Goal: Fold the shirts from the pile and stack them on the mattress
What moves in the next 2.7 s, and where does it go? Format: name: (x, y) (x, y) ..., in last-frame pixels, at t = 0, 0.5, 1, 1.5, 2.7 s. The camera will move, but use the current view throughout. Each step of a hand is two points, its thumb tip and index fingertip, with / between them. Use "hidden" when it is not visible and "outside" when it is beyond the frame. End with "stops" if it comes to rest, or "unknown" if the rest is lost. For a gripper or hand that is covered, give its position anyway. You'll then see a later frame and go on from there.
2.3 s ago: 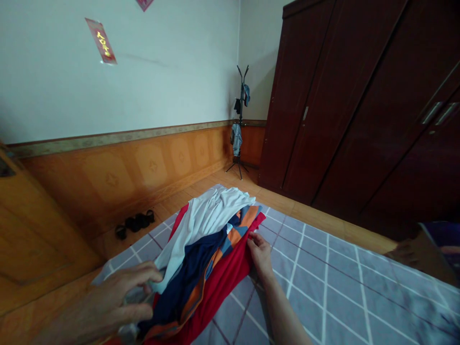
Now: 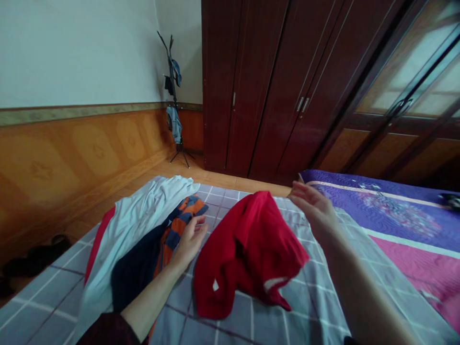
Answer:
red printed T-shirt: hidden (241, 242) (242, 246) (228, 243) (251, 283)
left hand: (211, 224)/(210, 220) (186, 223)/(186, 218) (211, 250)/(216, 241) (237, 279)/(243, 280) (192, 235)/(198, 241)

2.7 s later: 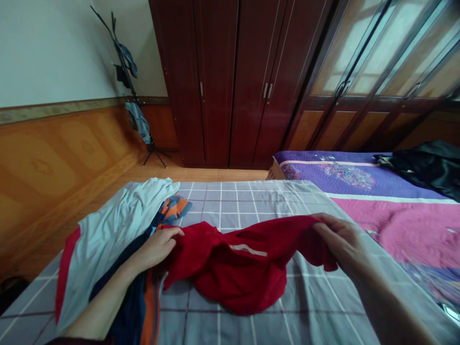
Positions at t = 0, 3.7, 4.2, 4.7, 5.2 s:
red printed T-shirt: (241, 264) hidden (230, 251) (234, 237) (228, 229)

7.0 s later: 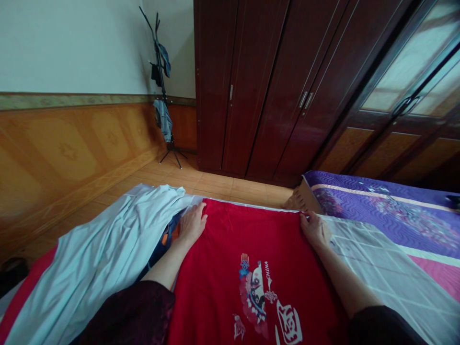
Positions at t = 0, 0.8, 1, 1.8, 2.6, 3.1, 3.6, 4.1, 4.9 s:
red printed T-shirt: (253, 280) (253, 292) (253, 292) (253, 292) outside outside outside outside outside
left hand: (205, 215)/(205, 206) (227, 233)/(225, 216) (225, 230)/(221, 213) (234, 254)/(236, 235) unknown
right hand: (302, 213)/(302, 215) (259, 235)/(260, 220) (309, 230)/(311, 221) outside outside outside outside outside outside/(355, 338)

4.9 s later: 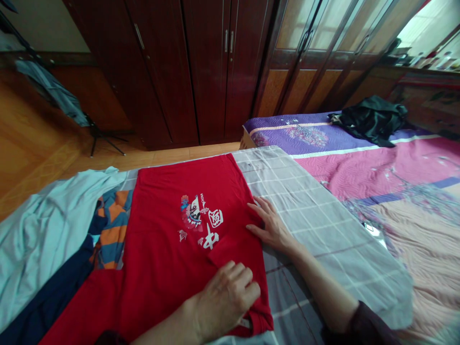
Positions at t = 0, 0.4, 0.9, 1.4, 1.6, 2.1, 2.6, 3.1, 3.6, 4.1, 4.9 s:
red printed T-shirt: (190, 244) (190, 244) (190, 244) (190, 244) (190, 244) (192, 241) (208, 234) (210, 234) (202, 237) (201, 246) (201, 246)
left hand: (247, 288)/(248, 291) (260, 322)/(254, 319) (263, 329)/(252, 325) (74, 307)/(86, 290) outside/(23, 338) outside (165, 263)/(163, 269) (131, 256)/(138, 250) (130, 260)/(135, 248) (132, 261)/(138, 251) (159, 270)/(158, 244)
right hand: (249, 221)/(248, 204) (236, 238)/(232, 214) (223, 254)/(218, 223) (181, 312)/(156, 280) outside outside outside outside (169, 299)/(173, 296) (177, 260)/(170, 254) (163, 286)/(159, 256)

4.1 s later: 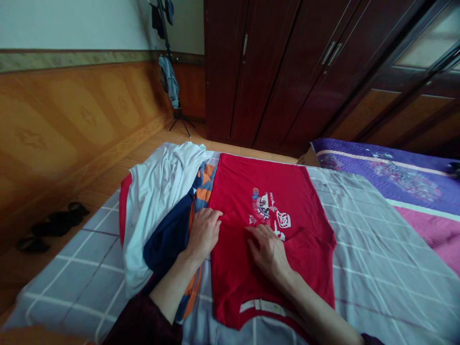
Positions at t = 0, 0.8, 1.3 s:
left hand: (219, 221)/(223, 217) (236, 239)/(238, 219) (242, 249)/(245, 228)
right hand: (253, 240)/(245, 232) (242, 254)/(241, 228) (262, 247)/(264, 221)

